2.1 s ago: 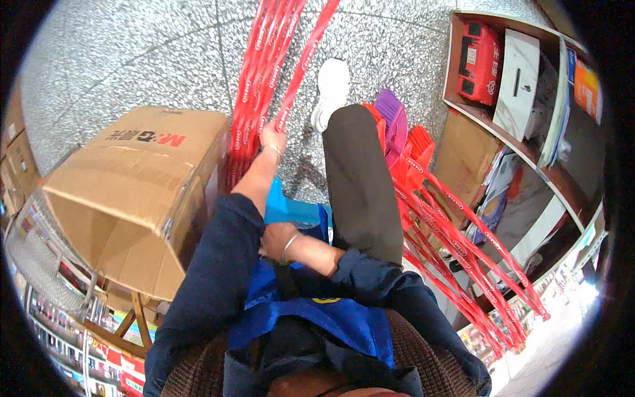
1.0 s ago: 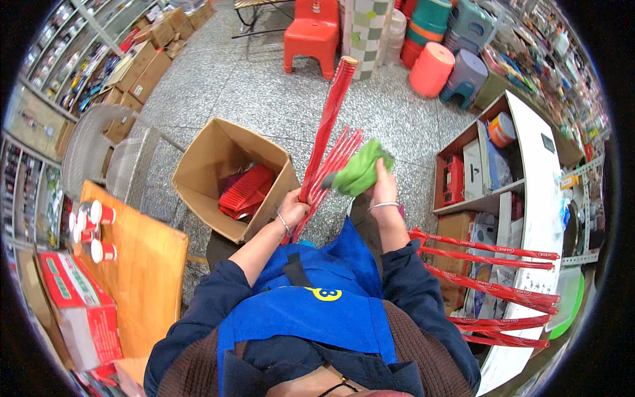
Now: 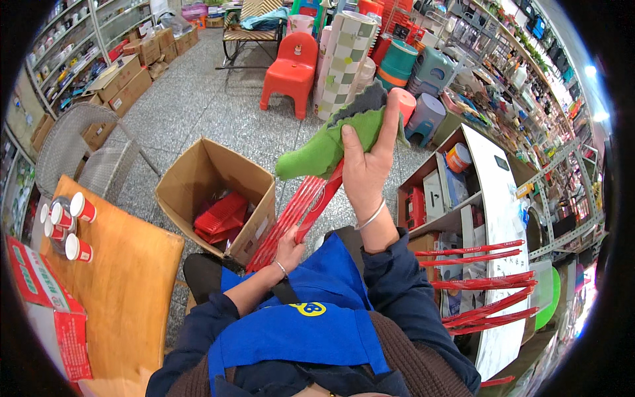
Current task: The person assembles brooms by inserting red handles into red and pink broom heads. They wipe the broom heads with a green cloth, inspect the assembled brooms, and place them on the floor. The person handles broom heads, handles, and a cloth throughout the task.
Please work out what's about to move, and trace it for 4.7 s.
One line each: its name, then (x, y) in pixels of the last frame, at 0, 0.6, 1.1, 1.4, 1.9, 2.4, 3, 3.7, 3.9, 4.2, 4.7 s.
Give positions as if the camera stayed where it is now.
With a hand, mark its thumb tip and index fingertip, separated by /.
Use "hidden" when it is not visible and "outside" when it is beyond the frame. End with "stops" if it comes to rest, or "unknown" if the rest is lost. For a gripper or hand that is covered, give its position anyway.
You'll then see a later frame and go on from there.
red broom handle: (319, 203) (323, 196) (323, 194) (313, 190) (312, 192) (304, 197) (308, 200) (306, 159) (307, 144) (228, 177) (261, 157)
green and gray cloth: (335, 139) (328, 147) (346, 137) (370, 133) (325, 129) (305, 166) (317, 145) (279, 199) (280, 173) (262, 214) (296, 160)
left hand: (301, 242)/(302, 236) (308, 232)/(306, 226) (306, 241)/(306, 239) (302, 241)/(302, 238) (298, 237)/(296, 235) (292, 244)/(291, 242) (295, 239)/(290, 233) (298, 225)/(295, 207) (242, 187)/(242, 172) (225, 166)/(247, 161) (132, 110)/(138, 148)
right hand: (351, 127)/(390, 97) (357, 103)/(359, 88) (383, 119)/(365, 109) (418, 129)/(404, 113) (358, 112)/(358, 97) (329, 147)/(331, 135) (332, 124)/(343, 110) (283, 189)/(292, 176) (286, 171)/(295, 155) (242, 193)/(246, 164) (291, 161)/(294, 150)

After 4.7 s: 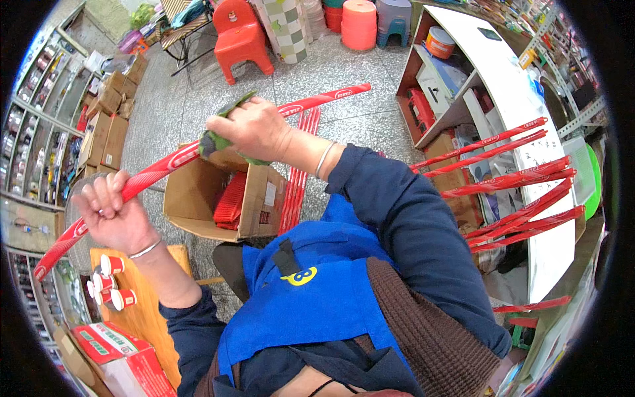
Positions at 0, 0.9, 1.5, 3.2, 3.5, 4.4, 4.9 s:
red broom handle: (184, 156) (178, 126) (133, 152) (174, 154) (208, 151) (221, 191) (205, 228)
green and gray cloth: (226, 134) (399, 97) (368, 72) (340, 41) (234, 134) (355, 194) (342, 214)
left hand: (74, 195)/(93, 214) (34, 231)/(44, 245) (42, 221)/(56, 233) (106, 164)/(126, 178) (144, 140)/(166, 157) (83, 216)/(87, 218) (85, 265)/(79, 258)
right hand: (224, 137)/(217, 127) (417, 72)/(424, 63) (410, 63)/(389, 48) (342, 51)/(345, 31) (259, 147)/(226, 126) (360, 194)/(350, 177) (331, 208)/(324, 187)

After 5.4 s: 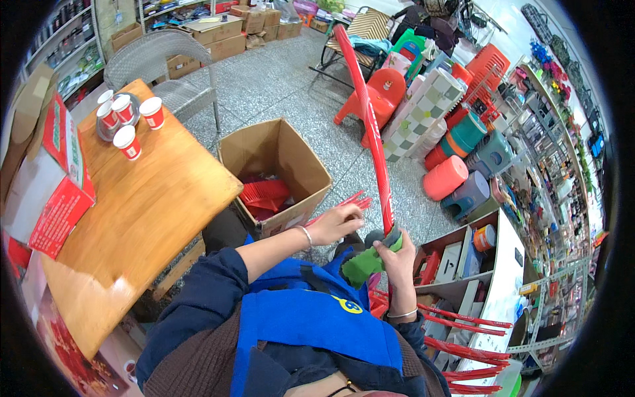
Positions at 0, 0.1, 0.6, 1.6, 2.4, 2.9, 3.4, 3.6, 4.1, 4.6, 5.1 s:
red broom handle: (385, 198) (384, 210) (376, 251) (387, 252) (380, 250) (364, 252) (377, 247) (383, 239) (368, 231) (371, 233) (384, 240)
green and gray cloth: (369, 258) (368, 265) (364, 284) (366, 281) (366, 277) (355, 276) (367, 271) (369, 267) (352, 263) (359, 267) (369, 263)
red broom head: (264, 194) (264, 194) (264, 194) (260, 208) (262, 211) (278, 188) (313, 156) (332, 161) (353, 205) (363, 210) (378, 214)
left hand: (359, 225)/(357, 218) (340, 220)/(336, 210) (288, 220)/(284, 213) (255, 224)/(249, 225) (252, 222)/(244, 226) (267, 180)/(265, 186) (287, 133)/(288, 138) (293, 136)/(292, 144) (311, 181)/(308, 188) (319, 198)/(312, 202) (321, 197)/(321, 188)
right hand: (376, 244)/(385, 232) (374, 249)/(382, 241) (370, 279)/(377, 273) (379, 272)/(384, 267) (374, 269)/(381, 266) (358, 276)/(367, 271) (368, 266)/(370, 263) (378, 254)/(373, 246) (369, 243)/(357, 239) (362, 258)/(362, 249) (370, 256)/(373, 248)

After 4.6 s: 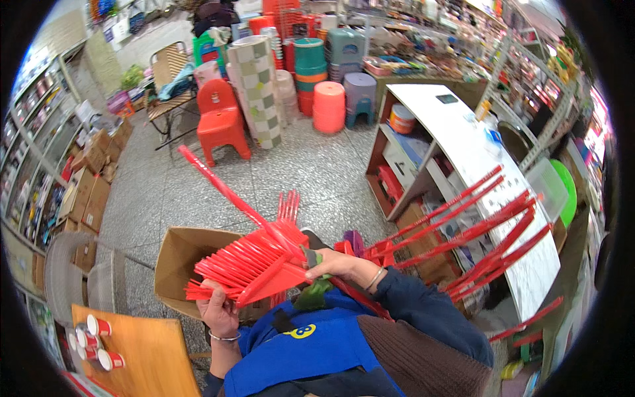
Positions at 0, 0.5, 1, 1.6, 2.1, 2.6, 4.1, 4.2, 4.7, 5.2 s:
red broom handle: (293, 250) (308, 243) (306, 217) (261, 242) (331, 226) (298, 250) (299, 265) (297, 266) (276, 258) (273, 252)
green and gray cloth: (314, 283) (317, 272) (318, 249) (281, 255) (343, 266) (340, 288) (332, 288) (341, 286) (293, 271) (287, 269)
red broom head: (248, 266) (265, 249) (270, 222) (238, 236) (180, 223) (120, 211) (99, 218) (100, 215) (104, 218) (120, 218)
left hand: (216, 290)/(217, 295) (221, 280)/(217, 272) (296, 286)/(289, 262) (257, 256)/(271, 245) (204, 226)/(214, 213) (131, 204)/(140, 192) (123, 215)/(133, 204) (123, 216)/(133, 204) (136, 210)/(144, 202) (158, 211)/(168, 204)
right hand: (305, 277)/(301, 267) (309, 269)/(308, 257) (308, 248)/(308, 236) (275, 269)/(278, 252) (340, 249)/(339, 242) (336, 282)/(333, 270) (329, 281)/(326, 278) (330, 281)/(324, 282) (300, 279)/(288, 260) (288, 270)/(279, 252)

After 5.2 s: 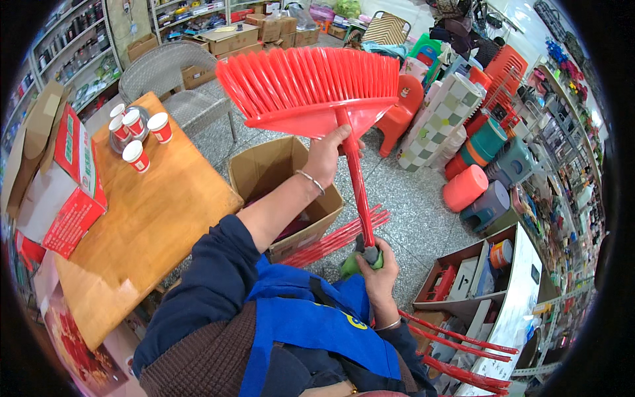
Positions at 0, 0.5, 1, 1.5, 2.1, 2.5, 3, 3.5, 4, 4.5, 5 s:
red broom handle: (368, 238) (357, 252) (362, 257) (359, 240) (356, 234) (359, 249) (353, 233) (358, 259) (346, 259) (339, 264) (341, 267)
green and gray cloth: (362, 259) (338, 271) (344, 276) (359, 253) (346, 253) (339, 270) (356, 242) (339, 271) (328, 251) (314, 245) (313, 249)
red broom head: (311, 91) (305, 105) (318, 106) (302, 108) (304, 109) (308, 105) (293, 112) (302, 113) (287, 114) (279, 127) (277, 121)
left hand: (346, 123)/(354, 128) (337, 135)/(347, 139) (344, 138)/(356, 139) (338, 140)/(347, 142) (336, 140)/(347, 142) (329, 136)/(345, 140) (330, 140)/(339, 141) (320, 146)/(336, 148) (313, 147)/(329, 150) (307, 156)/(321, 159) (304, 152)/(319, 153)
right hand: (362, 260)/(373, 243) (353, 261)/(358, 250) (361, 260)/(356, 250) (351, 252)/(366, 235) (345, 252)/(362, 229) (352, 259)/(353, 234) (346, 250)/(361, 220) (354, 260)/(349, 231) (330, 245)/(338, 218) (316, 236)/(330, 210) (320, 241)/(328, 208)

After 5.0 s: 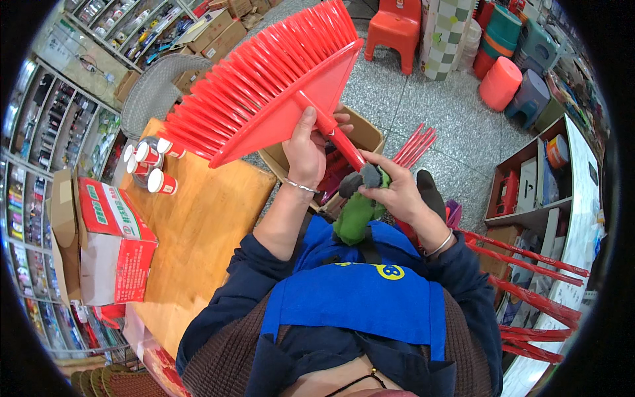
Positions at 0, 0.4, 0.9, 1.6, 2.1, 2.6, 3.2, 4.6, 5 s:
green and gray cloth: (359, 202) (359, 197) (374, 207) (378, 188) (380, 221) (376, 190) (380, 219) (382, 227) (373, 193)
red broom head: (266, 88) (269, 85) (257, 87) (257, 86) (277, 77) (267, 86) (284, 82) (284, 73) (262, 88)
left hand: (309, 106)/(326, 99) (304, 108)/(321, 97) (297, 104)/(315, 94) (299, 100)/(316, 92) (300, 105)/(323, 95) (314, 104)/(329, 99) (315, 112)/(334, 102) (301, 108)/(327, 97) (305, 104)/(318, 98)
right hand: (365, 192)/(361, 153) (359, 194)/(362, 154) (371, 198)/(373, 175) (372, 202)/(375, 164) (380, 207)/(369, 181) (376, 200)/(373, 163) (382, 200)/(372, 169) (385, 209)/(372, 189) (372, 208)/(371, 169)

